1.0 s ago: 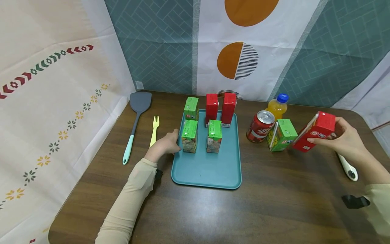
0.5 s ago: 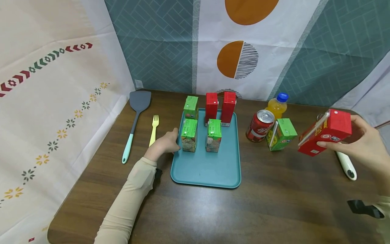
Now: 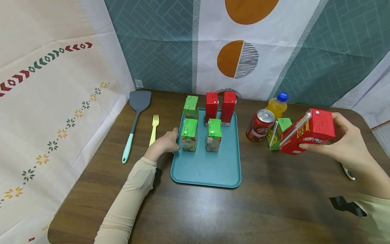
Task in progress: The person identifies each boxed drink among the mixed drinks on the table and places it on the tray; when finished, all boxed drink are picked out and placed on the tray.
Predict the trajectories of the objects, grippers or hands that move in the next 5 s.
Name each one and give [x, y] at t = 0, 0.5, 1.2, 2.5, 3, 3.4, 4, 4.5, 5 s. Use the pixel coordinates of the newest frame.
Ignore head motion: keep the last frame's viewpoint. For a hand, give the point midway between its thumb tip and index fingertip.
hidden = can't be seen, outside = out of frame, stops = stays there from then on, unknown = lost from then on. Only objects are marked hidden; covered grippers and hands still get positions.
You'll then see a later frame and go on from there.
red boxed drink: [308, 131] [265, 132] [235, 134] [232, 133] stops
right hand: [309, 131] [266, 130] [234, 132] [237, 130] [267, 132] [291, 131] [291, 130] [282, 131] [282, 133]

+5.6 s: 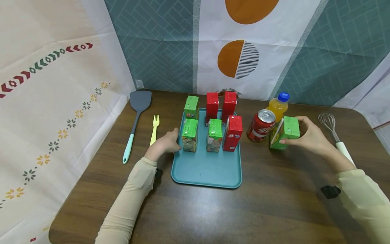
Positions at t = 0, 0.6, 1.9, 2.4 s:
green boxed drink: [285, 133] [290, 140] [218, 164] [197, 161]
right hand: [286, 131] [291, 140] [216, 163] [194, 159]

